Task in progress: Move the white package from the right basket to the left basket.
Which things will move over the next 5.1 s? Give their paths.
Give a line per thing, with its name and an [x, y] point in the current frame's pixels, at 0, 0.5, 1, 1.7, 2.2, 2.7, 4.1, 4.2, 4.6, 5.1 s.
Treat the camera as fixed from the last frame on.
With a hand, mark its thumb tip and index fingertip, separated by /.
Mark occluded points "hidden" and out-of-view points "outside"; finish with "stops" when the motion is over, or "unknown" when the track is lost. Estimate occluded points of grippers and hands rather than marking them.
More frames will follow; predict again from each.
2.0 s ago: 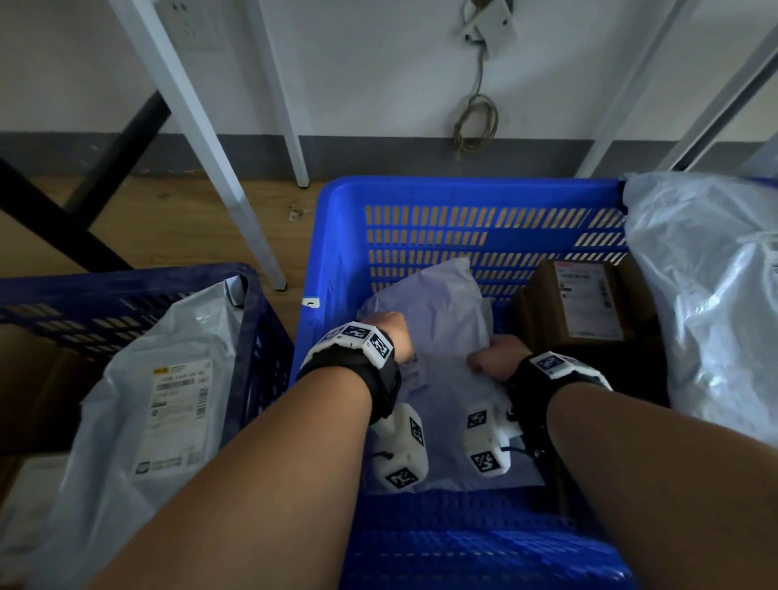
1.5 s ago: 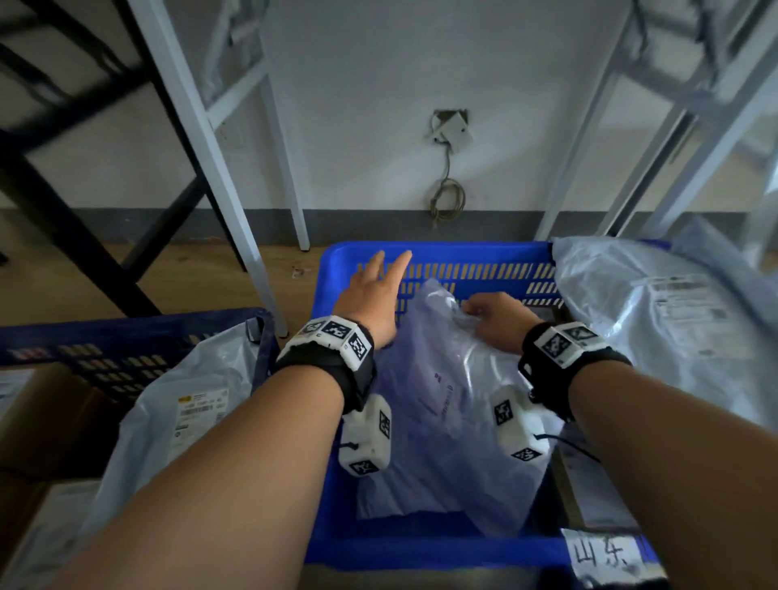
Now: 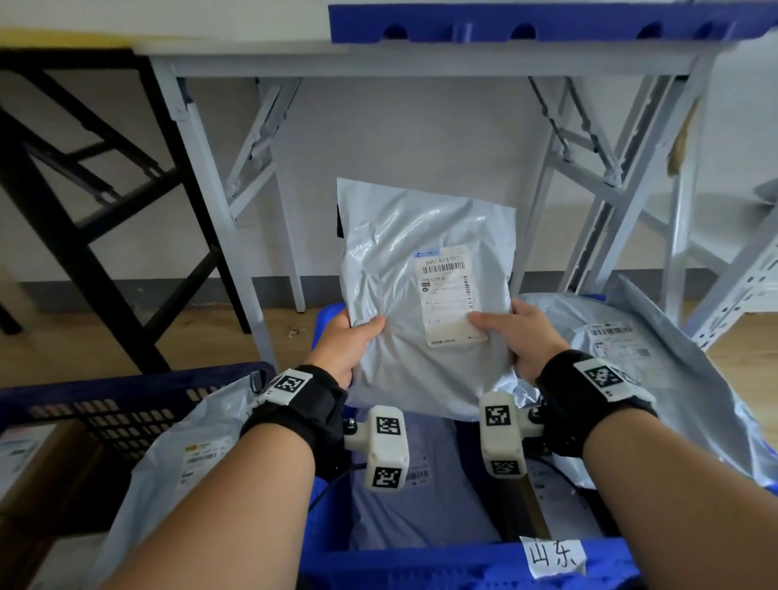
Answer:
white mailer bag with blue-marked label: [427, 298] [513, 322] [594, 362] [636, 360] stops
smaller white mailer bag: [425, 487] [425, 487] [425, 487] [425, 487] [425, 487] [425, 487] [422, 387] [418, 354] [415, 319] [422, 324]
left hand: [384, 316]/[380, 308] [478, 353]/[473, 346] [576, 389]/[575, 388] [465, 361]/[463, 358] [350, 349]/[358, 338] [342, 351]/[346, 341] [402, 357]/[388, 336] [384, 341]/[374, 322] [371, 331]/[366, 329] [374, 338]/[361, 326]
right hand: [468, 322]/[472, 311] [597, 318]/[599, 303] [636, 360]/[634, 355] [539, 342]/[532, 331] [452, 380]/[455, 382] [448, 488]/[465, 487] [441, 285]/[418, 293] [464, 254]/[451, 247] [466, 302]/[497, 295] [470, 337]/[473, 322]

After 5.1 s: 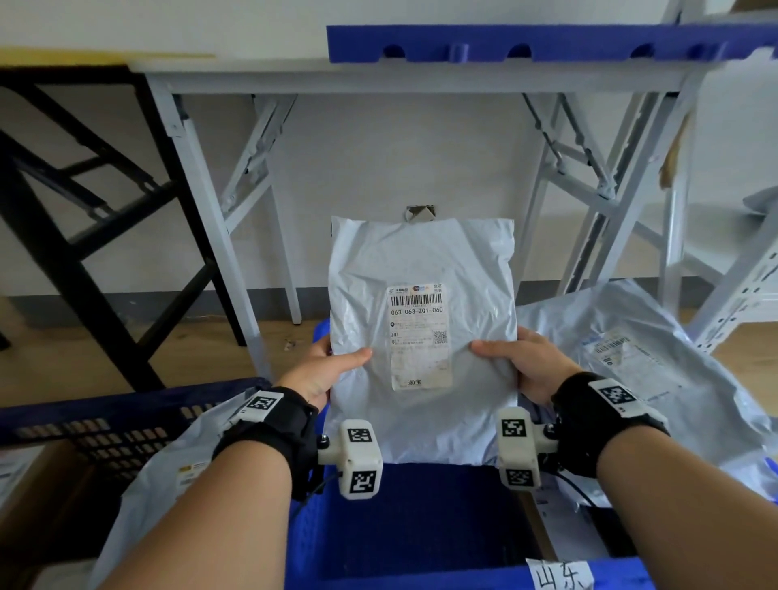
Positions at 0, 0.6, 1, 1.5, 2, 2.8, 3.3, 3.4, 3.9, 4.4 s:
white mailer bag with blue-marked label: [638, 365] [638, 365] [638, 365] [638, 365] [638, 365] [638, 365] [638, 365] [638, 365] [597, 385] [577, 391]
smaller white mailer bag: [422, 341] [416, 344] [436, 371] [433, 385] [422, 455] [404, 451] stops
left hand: [373, 354]/[359, 342] [371, 357]/[355, 347] [382, 356]/[385, 362] [358, 349]/[357, 334] [333, 348]/[341, 343] [323, 344]/[330, 343] [341, 349]/[348, 346] [355, 350]/[362, 347] [480, 382]/[481, 387] [562, 388]/[558, 401]
right hand: [470, 352]/[472, 336] [467, 351]/[465, 333] [448, 363]/[482, 273] [481, 350]/[484, 343] [475, 412]/[463, 402] [426, 467]/[434, 459] [433, 420]/[433, 426] [443, 393]/[439, 397] [620, 338]/[635, 321] [628, 380]/[645, 393]

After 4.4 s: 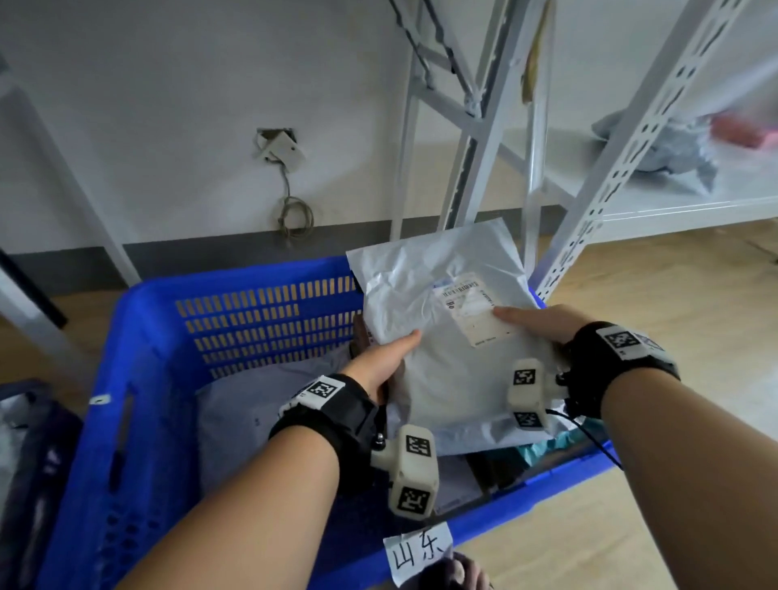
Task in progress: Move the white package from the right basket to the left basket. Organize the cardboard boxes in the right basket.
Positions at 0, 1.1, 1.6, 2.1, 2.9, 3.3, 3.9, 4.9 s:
white mailer bag with blue-marked label: [452, 328] [301, 350] [270, 387] [269, 398] [291, 381] stops
teal mailer bag: [559, 445] [559, 445] [559, 445] [559, 445] [559, 445] [472, 336] [474, 338] [288, 298]
left hand: [428, 334]/[427, 347] [236, 312]/[245, 314] [208, 359]/[225, 343] [246, 424]/[259, 365] [308, 352]/[316, 335] [444, 330]/[438, 333] [449, 344]/[449, 342] [251, 312]/[254, 290]
right hand: [492, 315]/[508, 325] [328, 321]/[340, 302] [343, 334]/[354, 327] [295, 408]/[298, 361] [365, 321]/[360, 323] [481, 312]/[509, 300] [480, 314]/[502, 324] [347, 278]/[345, 285]

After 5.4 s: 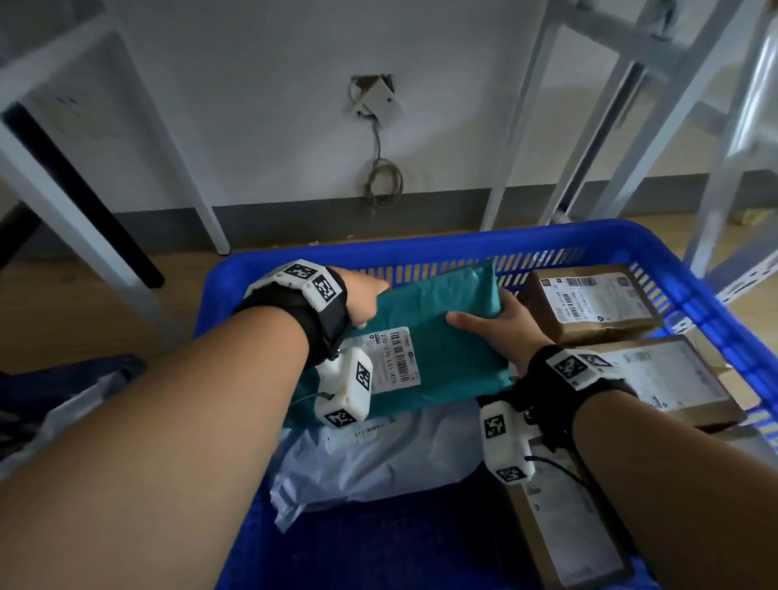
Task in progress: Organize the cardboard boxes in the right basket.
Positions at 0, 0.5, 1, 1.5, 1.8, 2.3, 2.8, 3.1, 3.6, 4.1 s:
teal mailer bag: [407, 347] [380, 359] [369, 379] [388, 381] stops
small cardboard box with red-marked label: [488, 335] [488, 335] [488, 335] [488, 335] [487, 345] [485, 343] [485, 343] [485, 343] [483, 318] [392, 297]
left hand: [365, 314]/[382, 289] [323, 331]/[352, 310] [351, 396]/[353, 345] [368, 383]/[365, 358] [393, 381]/[395, 369] [411, 398]/[414, 405] [393, 391]/[393, 384] [395, 392]/[394, 386] [397, 371]/[399, 371] [388, 272]/[378, 295]
right hand: [447, 316]/[467, 302] [430, 336]/[440, 321] [411, 371]/[407, 346] [479, 327]/[476, 325] [485, 364]/[505, 342] [460, 368]/[510, 333] [458, 375]/[511, 339] [459, 379]/[506, 335] [457, 336]/[514, 282] [401, 325]/[463, 233]

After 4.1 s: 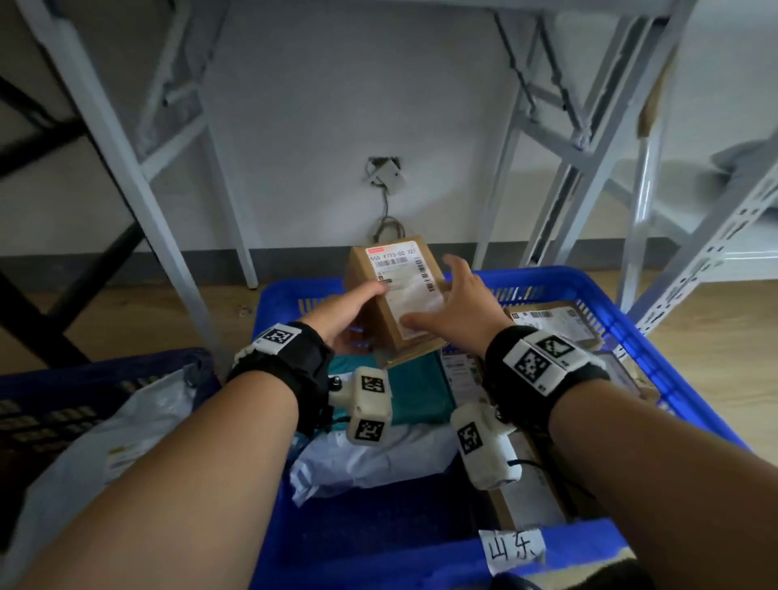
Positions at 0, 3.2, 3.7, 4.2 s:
small cardboard box with red-marked label: [396, 298] hidden [350, 533] [341, 538]

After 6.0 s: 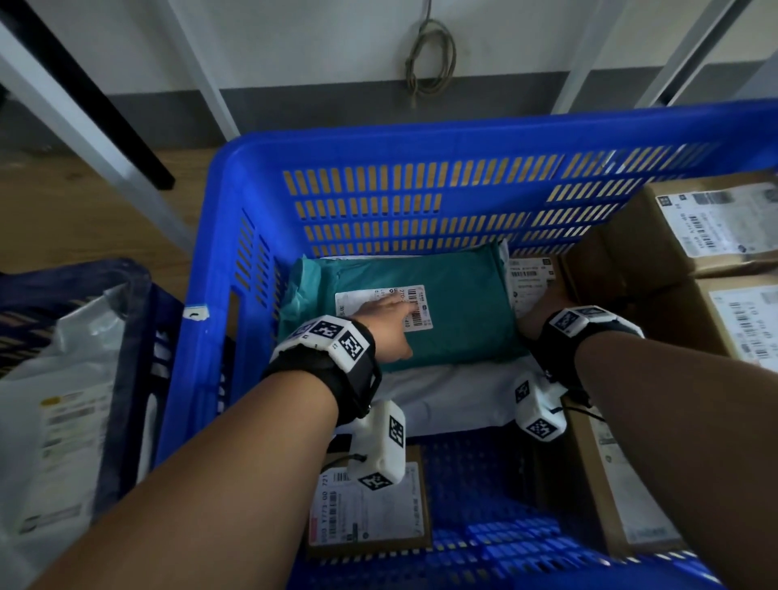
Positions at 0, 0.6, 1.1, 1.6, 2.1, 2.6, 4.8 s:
small cardboard box with white label: [535, 287] [544, 286] [547, 275] [544, 244] [491, 238] [397, 199] [386, 487]
left hand: [411, 346]/[416, 295] [411, 353]/[411, 297] [410, 354]/[409, 297] [419, 329]/[410, 311] [435, 165]/[384, 206] [314, 193]/[338, 195] unknown
right hand: [512, 306]/[565, 275] [515, 316]/[581, 279] [521, 295]/[581, 279] [527, 260]/[610, 209] [512, 305]/[563, 191] [531, 171]/[575, 130] [426, 442]/[440, 448]

